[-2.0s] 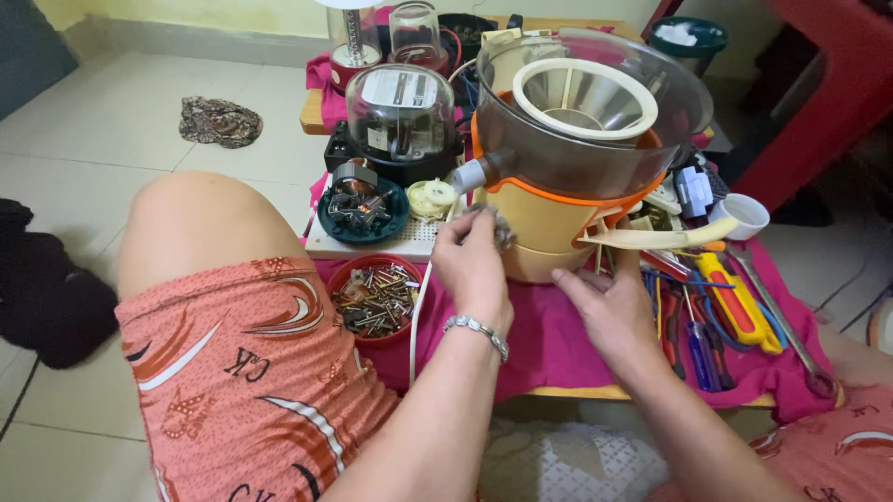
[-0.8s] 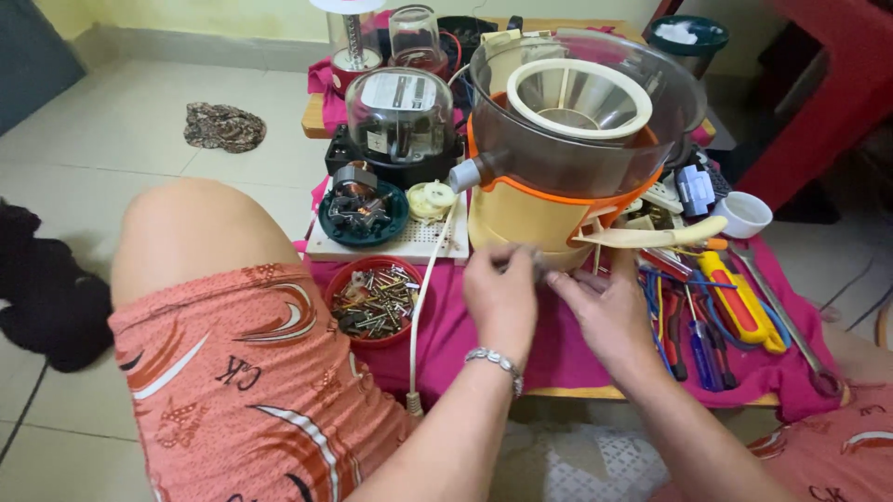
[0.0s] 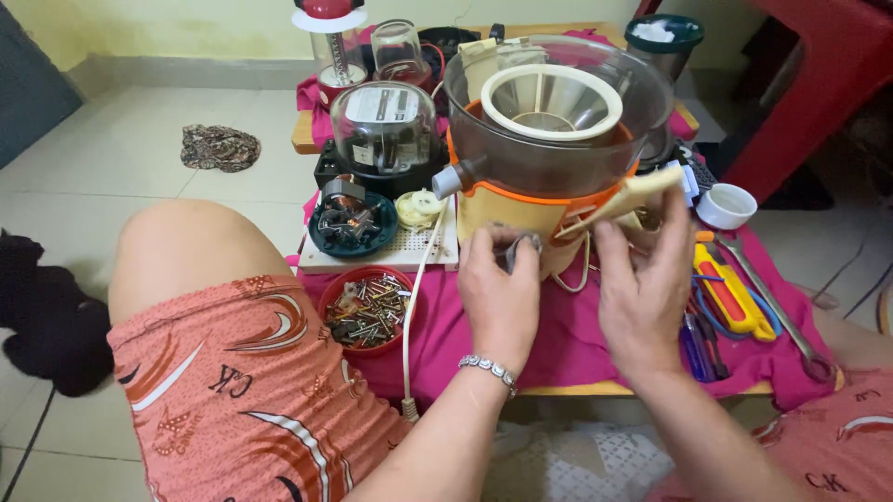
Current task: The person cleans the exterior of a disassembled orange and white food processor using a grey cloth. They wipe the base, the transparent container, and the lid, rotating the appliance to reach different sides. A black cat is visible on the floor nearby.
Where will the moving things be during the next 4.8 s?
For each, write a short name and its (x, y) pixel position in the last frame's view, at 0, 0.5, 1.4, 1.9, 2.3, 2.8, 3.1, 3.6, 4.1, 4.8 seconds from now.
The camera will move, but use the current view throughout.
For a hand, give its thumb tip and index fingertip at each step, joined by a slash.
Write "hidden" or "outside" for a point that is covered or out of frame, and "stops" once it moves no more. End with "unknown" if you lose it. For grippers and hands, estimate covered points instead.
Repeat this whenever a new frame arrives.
orange and cream food processor: (541, 174) (544, 173) (544, 173) (545, 171) (548, 166) (583, 132) (582, 136) (579, 135) (562, 144) (552, 168)
small grey cloth: (520, 250) (558, 246) (483, 252) (499, 257) (490, 249) (498, 224) (497, 228) (487, 232) (473, 231) (460, 236)
left hand: (530, 247)/(520, 242) (572, 251)/(553, 201) (470, 222)/(470, 218) (494, 193)/(445, 201) (549, 245)/(452, 186) (558, 219)/(473, 159) (555, 215)/(480, 158) (535, 208)/(487, 175) (513, 203)/(497, 208) (499, 199)/(491, 232)
right hand: (593, 219)/(661, 175) (569, 249)/(640, 191) (605, 249)/(597, 239) (593, 242)/(602, 233) (525, 277)/(585, 184) (567, 243)/(641, 146) (567, 244)/(624, 181) (577, 218)/(654, 151) (593, 207)/(645, 168) (601, 198)/(618, 172)

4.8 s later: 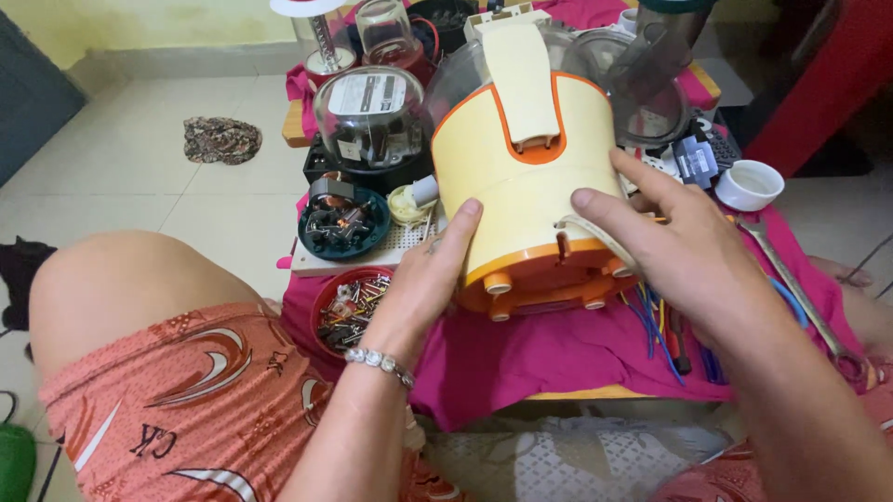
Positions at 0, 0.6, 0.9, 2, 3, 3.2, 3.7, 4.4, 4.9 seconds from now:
orange and cream food processor: (527, 170) (510, 178) (517, 175) (503, 164) (507, 167) (509, 169) (507, 166) (509, 133) (519, 144)
small grey cloth: (434, 247) (456, 213) (473, 186) (500, 98) (516, 134) (512, 137) (512, 146) (540, 133) (547, 140)
steel wrench: (800, 294) (800, 294) (800, 294) (800, 294) (800, 294) (800, 294) (800, 294) (785, 268) (773, 248)
left hand: (470, 207)/(473, 236) (445, 192)/(427, 225) (420, 114)/(461, 91) (458, 137)/(435, 108) (459, 136)/(436, 108) (459, 136)/(436, 108) (460, 136)/(437, 108) (528, 148)/(533, 117) (535, 152)/(532, 129)
right hand: (587, 202)/(612, 165) (565, 211)/(583, 159) (584, 171)/(568, 143) (506, 107)/(512, 99) (527, 151)/(525, 144) (528, 153)/(526, 145) (528, 163)/(524, 156) (663, 145)/(656, 142) (783, 265)/(805, 295)

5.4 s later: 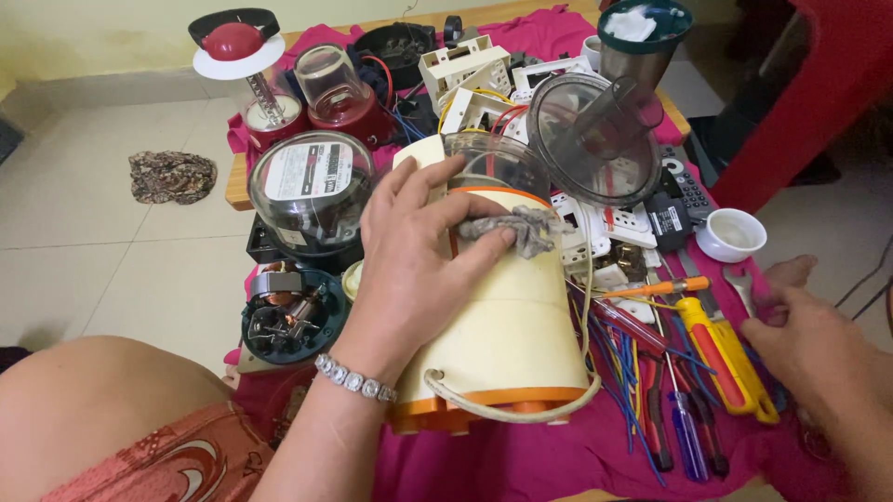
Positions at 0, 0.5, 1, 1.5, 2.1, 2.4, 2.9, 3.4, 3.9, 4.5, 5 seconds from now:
orange and cream food processor: (488, 282) (483, 283) (484, 284) (482, 283) (482, 280) (479, 279) stops
small grey cloth: (518, 229) (519, 225) (519, 227) (519, 224) (521, 222) (518, 221) (520, 216) (516, 217) (491, 221) (470, 267) (548, 198)
steel wrench: (751, 307) (777, 369) (776, 376) (756, 379) (708, 350) stops
small white cup: (731, 236) (731, 236) (731, 236) (731, 236) (720, 236) (716, 246) (718, 246) (704, 249) stops
left hand: (505, 244)/(497, 215) (509, 239)/(501, 210) (509, 239)/(499, 212) (508, 238)/(500, 209) (508, 236)/(500, 208) (507, 233)/(499, 206) (506, 230)/(498, 204) (503, 229)/(495, 203) (483, 245)/(474, 201) (412, 216)/(397, 166) (415, 212)/(399, 160)
right hand: (754, 331)/(778, 312) (738, 312)/(759, 299) (737, 329)/(751, 320) (735, 330)/(753, 327) (717, 265)/(750, 218) (698, 267)/(749, 241) (691, 267)/(756, 237) (719, 183)/(739, 156) (485, 234)/(473, 196) (482, 286)/(475, 265) (550, 217)/(554, 214)

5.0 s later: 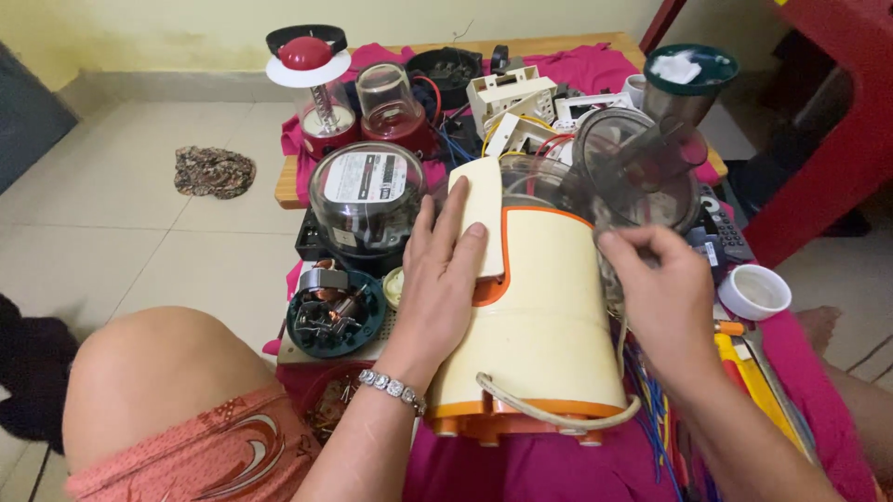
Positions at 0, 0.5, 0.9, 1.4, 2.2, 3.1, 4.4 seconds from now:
small grey cloth: (603, 226) (485, 207) (484, 209) (497, 253) (478, 258) (478, 272) (466, 297)
left hand: (480, 225)/(465, 175) (467, 229)/(468, 174) (455, 239)/(461, 192) (455, 242)/(459, 194) (457, 240)/(448, 206) stops
right hand: (604, 244)/(606, 242) (491, 216)/(490, 209) (481, 209)/(488, 204) (503, 255)/(502, 245) (490, 275)/(486, 273) (468, 311)/(477, 313) (472, 313)/(471, 307)

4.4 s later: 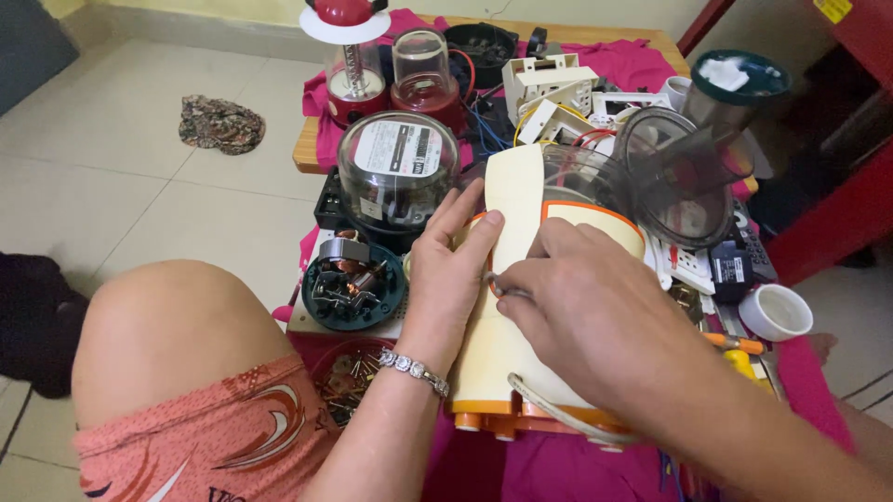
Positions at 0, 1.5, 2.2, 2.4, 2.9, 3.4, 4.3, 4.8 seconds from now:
small grey cloth: (502, 287) (556, 257) (622, 261) (591, 279) (551, 303) (515, 321) (630, 238) (627, 251)
left hand: (495, 220)/(484, 185) (512, 224)/(500, 185) (516, 223)/(500, 186) (513, 224)/(498, 188) (510, 223)/(495, 186) (495, 224)/(486, 189) (537, 251)/(480, 177) (533, 255)/(479, 178)
right hand: (508, 304)/(505, 298) (525, 300)/(546, 295) (559, 298)/(561, 282) (562, 281)/(563, 274) (552, 310)/(546, 297) (521, 335)/(500, 317) (632, 250)/(635, 240) (630, 260)/(631, 252)

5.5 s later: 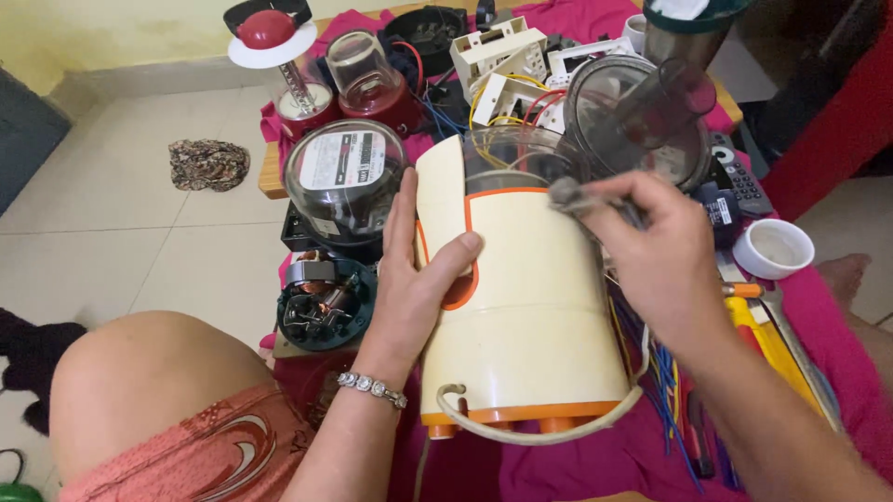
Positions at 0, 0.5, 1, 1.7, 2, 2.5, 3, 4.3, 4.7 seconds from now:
small grey cloth: (580, 199) (596, 208) (597, 246) (604, 214) (615, 235) (598, 229) (612, 235) (483, 185) (534, 195)
right hand: (583, 209)/(578, 200) (602, 220)/(601, 209) (601, 255)/(596, 242) (599, 223)/(595, 205) (624, 249)/(609, 224) (602, 236)/(592, 216) (614, 239)/(607, 221) (490, 175)/(489, 177) (527, 193)/(530, 171)

